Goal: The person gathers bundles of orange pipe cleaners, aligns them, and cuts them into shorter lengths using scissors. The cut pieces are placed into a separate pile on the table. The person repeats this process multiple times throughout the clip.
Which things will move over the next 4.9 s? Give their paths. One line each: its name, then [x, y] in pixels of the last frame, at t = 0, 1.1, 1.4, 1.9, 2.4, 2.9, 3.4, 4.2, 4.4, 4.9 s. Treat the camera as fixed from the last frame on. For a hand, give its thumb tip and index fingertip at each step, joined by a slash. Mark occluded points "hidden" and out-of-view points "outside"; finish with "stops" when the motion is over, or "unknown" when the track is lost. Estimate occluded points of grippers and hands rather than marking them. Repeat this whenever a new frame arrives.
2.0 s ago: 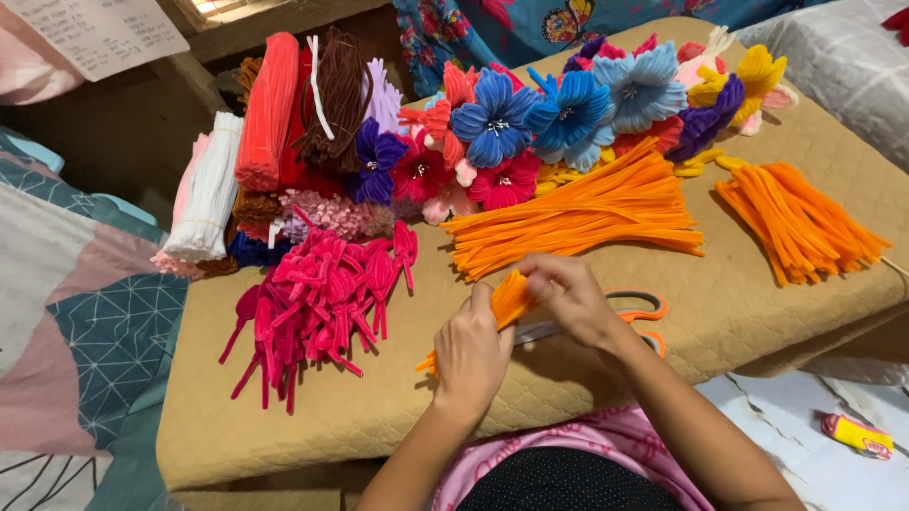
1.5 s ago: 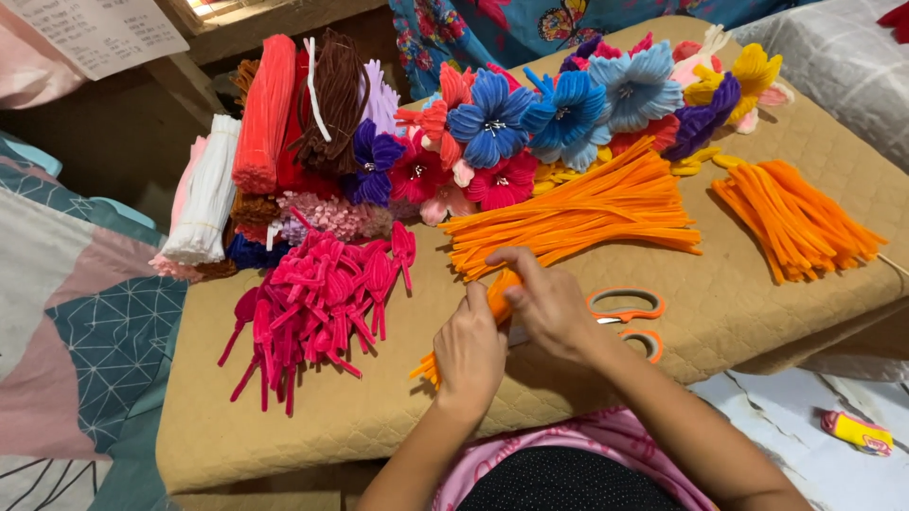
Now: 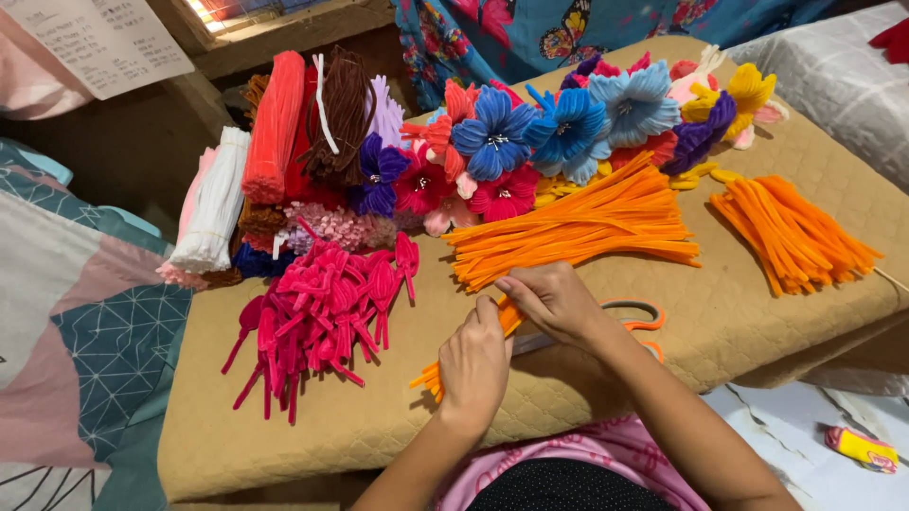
orange-handled scissors: [594, 332] [594, 332] [594, 332] [584, 336] [592, 339] [600, 407] [590, 399] [561, 372] [560, 376] [537, 377]
small bundle of orange pipe cleaners: [483, 336] [479, 341] [481, 339] [463, 330] [456, 305] [445, 301] [465, 310] [494, 343] [488, 343] [482, 358]
left hand: [507, 338]/[490, 317] [498, 339]/[487, 327] [509, 350]/[489, 329] [506, 320]/[477, 319] [450, 274]/[470, 317] [435, 271]/[459, 307] [462, 296]/[469, 332] [507, 344]/[495, 358] [502, 341]/[487, 354] [496, 358]/[485, 364]
right hand: [502, 275]/[526, 304] [503, 288]/[541, 318] [506, 294]/[531, 320] [589, 333]/[601, 333] [649, 360]/[621, 342] [698, 456]/[610, 479] [671, 441]/[606, 467] [645, 414]/[538, 426] [618, 416]/[569, 433] [608, 418]/[526, 436]

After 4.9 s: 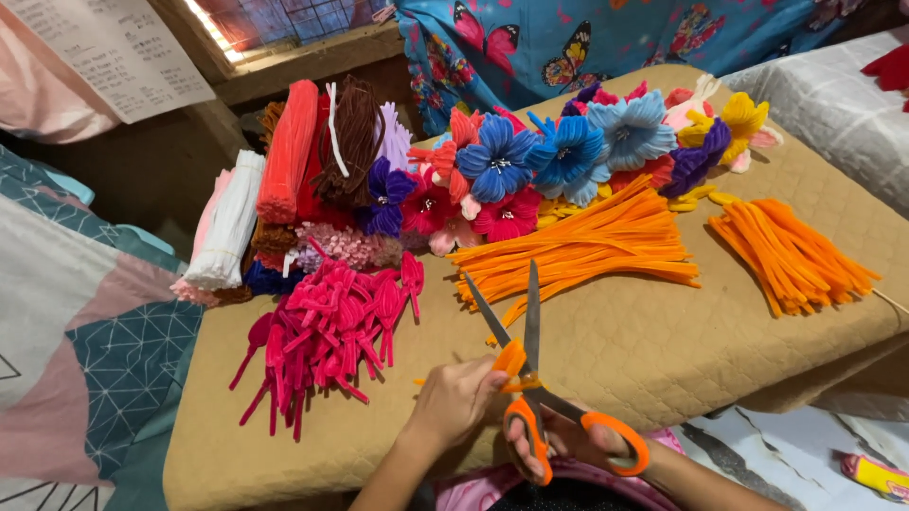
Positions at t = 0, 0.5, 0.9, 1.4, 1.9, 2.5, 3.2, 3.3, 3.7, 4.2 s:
orange-handled scissors: [533, 389] [526, 403] [527, 399] [560, 390] [574, 423] [560, 432] [538, 409] [538, 408] [619, 337] [589, 360]
small bundle of orange pipe cleaners: [483, 373] [462, 373] [472, 384] [453, 387] [415, 353] [427, 369] [464, 391] [464, 390] [430, 357] [493, 338]
left hand: [496, 373]/[485, 380] [479, 369]/[462, 378] [490, 383]/[475, 392] [458, 375]/[461, 381] [436, 371]/[427, 343] [452, 386]/[448, 359] [492, 405]/[475, 390] [491, 402]/[473, 389] [439, 361]/[443, 340] [479, 311]/[486, 311]
right hand: [600, 430]/[524, 449] [571, 446]/[541, 458] [586, 428]/[541, 453] [629, 463]/[591, 449] [670, 447]/[603, 493] [639, 470]/[586, 500] [607, 433]/[543, 470] [605, 428]/[549, 470] [592, 376]/[594, 326] [597, 371]/[591, 317]

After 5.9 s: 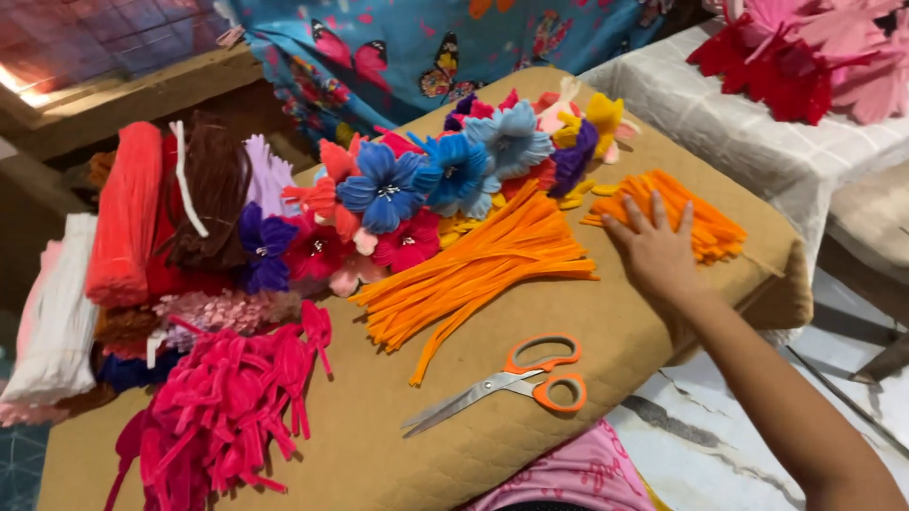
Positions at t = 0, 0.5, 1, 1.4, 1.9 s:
large bunch of long orange pipe cleaners: [473, 261] [473, 261] [449, 256] [455, 277] [457, 281]
right hand: [623, 241]/[605, 217] [567, 288]/[568, 274] [496, 285]/[494, 275] [498, 272]/[484, 247] [498, 327]/[489, 285]

